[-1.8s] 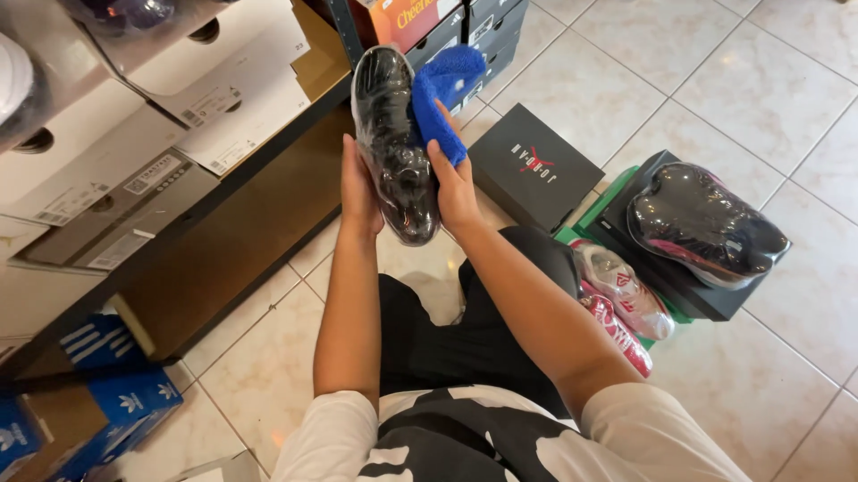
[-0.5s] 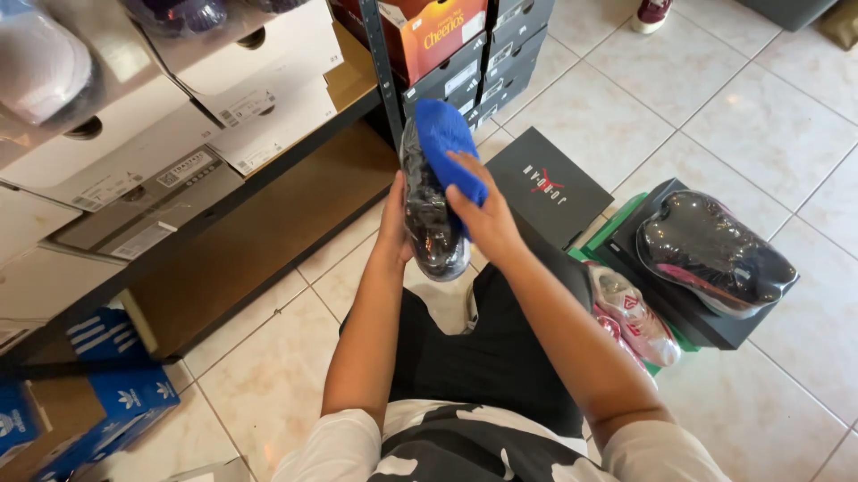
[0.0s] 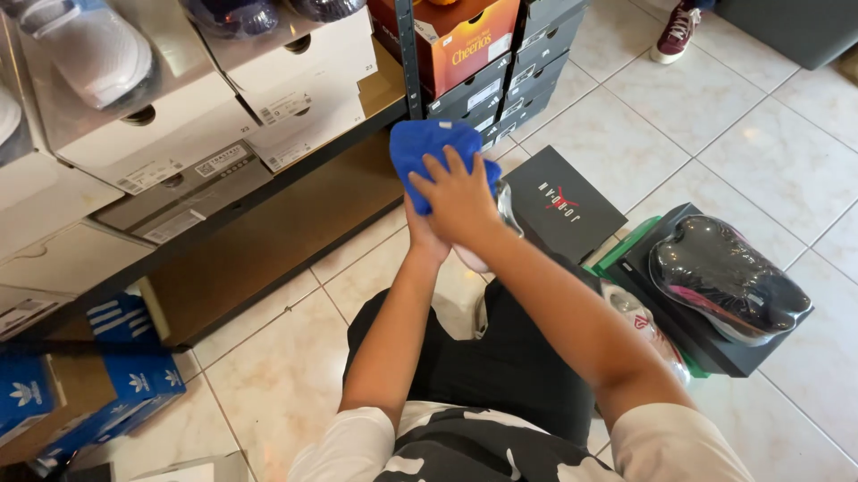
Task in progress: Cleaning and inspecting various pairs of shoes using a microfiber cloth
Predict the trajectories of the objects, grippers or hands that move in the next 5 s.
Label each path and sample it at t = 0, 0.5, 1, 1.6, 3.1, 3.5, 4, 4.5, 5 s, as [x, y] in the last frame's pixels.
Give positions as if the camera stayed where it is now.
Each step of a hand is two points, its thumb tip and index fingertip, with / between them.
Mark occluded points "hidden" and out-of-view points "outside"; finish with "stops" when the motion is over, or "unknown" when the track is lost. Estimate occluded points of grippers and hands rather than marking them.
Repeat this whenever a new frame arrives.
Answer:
black plastic-wrapped sneaker: [477, 234] [399, 154] [391, 151] [448, 191] [428, 223] [382, 193] [378, 203] [407, 204] [403, 205]
blue microfiber cloth: [436, 155] [470, 159] [468, 151] [485, 156] [424, 133] [408, 168] [400, 175] [426, 167] [430, 176]
left hand: [402, 170]/[441, 160] [349, 161]/[374, 138] [346, 160]/[374, 132] [391, 157]/[428, 155] [418, 173]/[435, 178] [384, 200]/[407, 200] [381, 169]/[412, 170] [365, 177]/[395, 171] [358, 179]/[388, 177]
right hand: [431, 212]/[412, 177] [460, 227]/[446, 179] [463, 222]/[451, 182] [493, 180]/[489, 183] [440, 149]/[423, 120] [408, 232]/[404, 184] [400, 236]/[399, 191] [421, 182]/[418, 151] [420, 194]/[425, 168]

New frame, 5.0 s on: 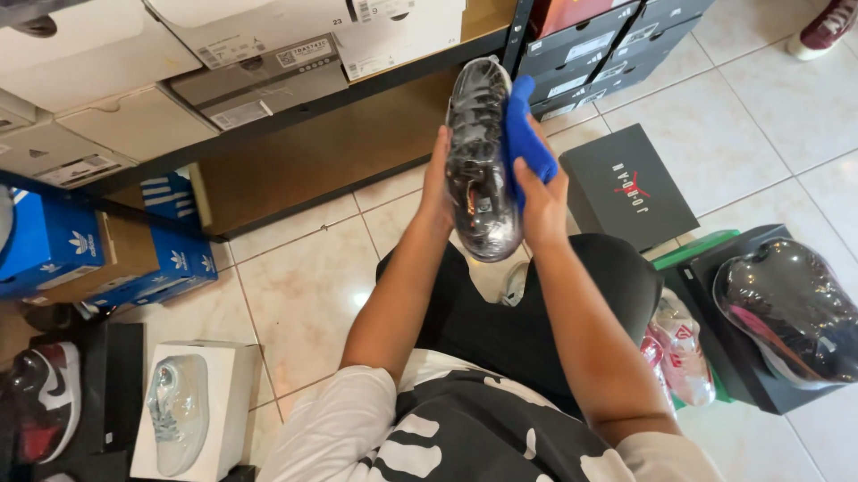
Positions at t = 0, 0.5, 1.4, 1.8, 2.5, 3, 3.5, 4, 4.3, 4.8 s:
black plastic-wrapped sneaker: [481, 158] [456, 129] [540, 130] [593, 103] [639, 50] [587, 79] [545, 114] [530, 143] [525, 155] [526, 171]
blue microfiber cloth: [527, 134] [517, 173] [594, 166] [651, 139] [708, 93] [701, 192] [675, 162] [680, 171] [679, 174] [626, 154]
left hand: [438, 117]/[466, 122] [420, 95]/[450, 94] [510, 83]/[516, 52] [590, 56]/[597, 40] [631, 98]/[615, 31] [577, 125]/[556, 73] [543, 151]/[520, 118] [521, 176]/[508, 141] [511, 186]/[501, 151] [506, 197]/[510, 163]
right hand: [511, 152]/[522, 123] [521, 166]/[517, 165] [573, 179]/[550, 162] [614, 156]/[623, 132] [684, 114]/[724, 91] [688, 190]/[725, 181] [658, 181]/[693, 168] [657, 186]/[691, 176] [646, 189]/[677, 171] [593, 179]/[609, 150]

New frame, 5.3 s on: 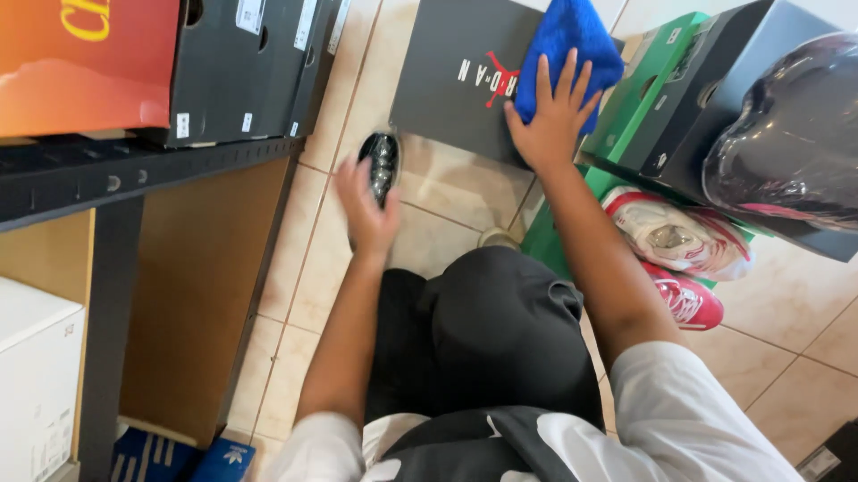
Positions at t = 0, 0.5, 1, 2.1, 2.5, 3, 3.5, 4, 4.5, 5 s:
blue microfiber cloth: [570, 56] [462, 50] [485, 17] outside outside outside [475, 30] [498, 31] [506, 67] [511, 58]
left hand: [396, 188]/[368, 162] [450, 128]/[428, 88] [453, 132]/[422, 93] [445, 125]/[434, 88] [443, 124]/[430, 90] [442, 137]/[432, 103] [438, 141]/[428, 109] [436, 132]/[427, 101] [438, 128]/[426, 95] [442, 125]/[429, 91]
right hand: [505, 102]/[542, 56] [439, 120]/[436, 69] [444, 71]/[450, 16] outside outside outside [455, 23]/[472, 26] [473, 91]/[475, 36] [480, 135]/[478, 81] [489, 129]/[484, 74]

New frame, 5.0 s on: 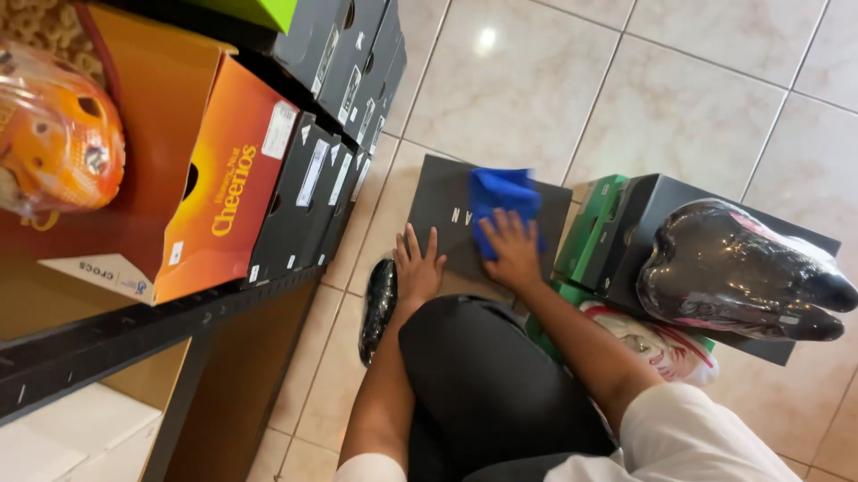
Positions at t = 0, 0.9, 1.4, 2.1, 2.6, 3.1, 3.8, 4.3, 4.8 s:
blue microfiber cloth: [504, 206] [570, 207] [545, 288] [515, 297] [459, 299] [440, 294] [399, 278] [402, 197] [400, 181]
black Jordan shoebox: [485, 221] [485, 221] [485, 221] [485, 221] [485, 221] [485, 221] [485, 221] [475, 235] [474, 237]
left hand: [445, 257]/[435, 229] [459, 265]/[437, 228] [458, 257]/[437, 223] [461, 254]/[439, 220] [440, 293]/[448, 318] [443, 295]/[428, 290] [396, 267]/[381, 264] [408, 219]/[391, 201] [403, 204]/[400, 199]
right hand: [487, 260]/[482, 219] [576, 189]/[580, 191] [560, 259]/[556, 267] [523, 300]/[518, 308] [472, 294]/[467, 298] [500, 238]/[497, 217] [489, 234]/[498, 204] stops

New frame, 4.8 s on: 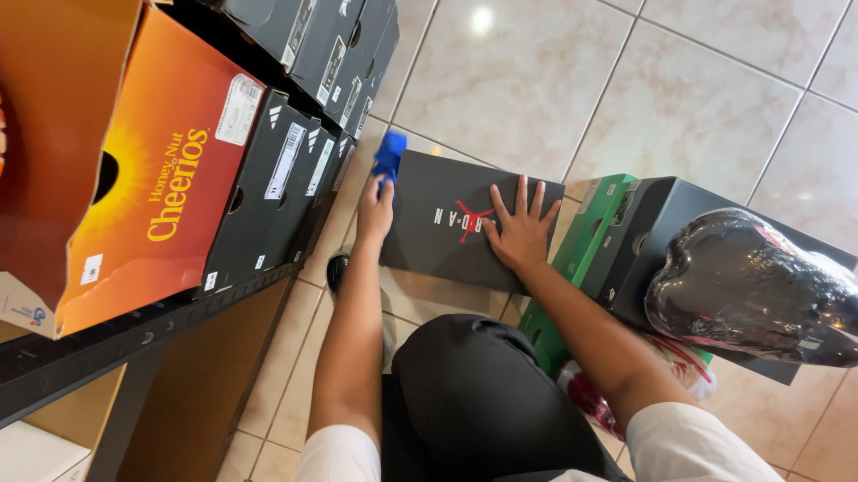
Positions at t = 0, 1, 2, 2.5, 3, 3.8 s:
blue microfiber cloth: [389, 157] [494, 162] [472, 181] [509, 259] [522, 247] [533, 243]
black Jordan shoebox: [469, 221] [471, 254] stops
left hand: [391, 182]/[387, 176] [486, 194]/[496, 181] [453, 236]/[410, 200] [446, 244]/[407, 207] [448, 263]/[417, 206] [433, 257]/[416, 206]
right hand: [482, 220]/[491, 187] [473, 197]/[480, 158] [450, 196]/[448, 182] [479, 298]/[476, 284] [481, 283]/[478, 257] [490, 274]/[492, 243]

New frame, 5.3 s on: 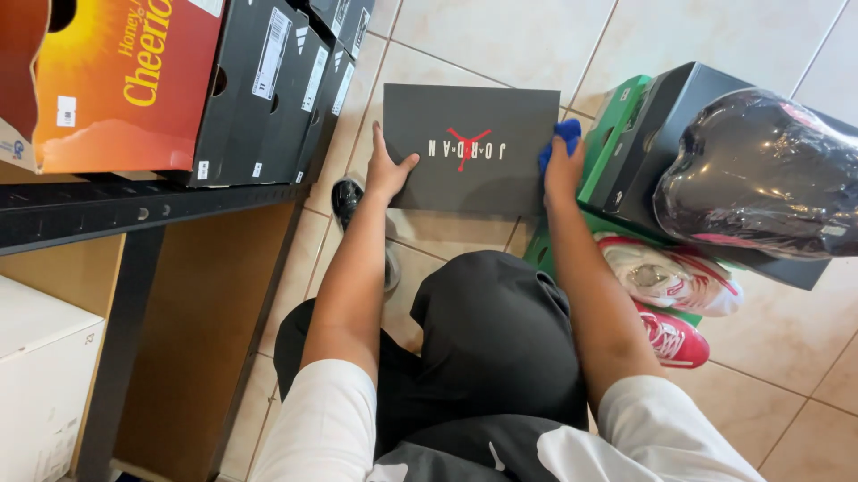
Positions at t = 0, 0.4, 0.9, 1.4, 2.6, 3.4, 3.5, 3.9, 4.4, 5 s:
black plastic-wrapped sneaker: [357, 225] [357, 225] [357, 225] [362, 246] [459, 156] [404, 150] stops
blue microfiber cloth: [562, 142] [562, 152] [569, 158] [565, 161] [561, 166] [506, 177] [504, 180] [500, 180] [674, 290] [738, 383]
black Jordan shoebox: [469, 149] [469, 147] [478, 152] [470, 158] [469, 157] [425, 145] [424, 144] [400, 140] [406, 161] [406, 161]
left hand: [417, 154]/[375, 121] [418, 150]/[383, 128] [376, 200]/[349, 168] [381, 238]/[335, 207] [473, 155]/[501, 139] [398, 193]/[351, 176] [396, 191]/[349, 174] [373, 194]/[325, 177] [428, 238]/[423, 249] [555, 274]/[550, 273]
right hand: [554, 137]/[572, 131] [542, 149]/[571, 148] [550, 152]/[579, 151] [547, 159]/[576, 155] [549, 167]/[568, 161] [493, 166]/[515, 165] [492, 169]/[514, 168] [500, 165]/[521, 157] [698, 302]/[721, 276] [781, 353]/[792, 358]

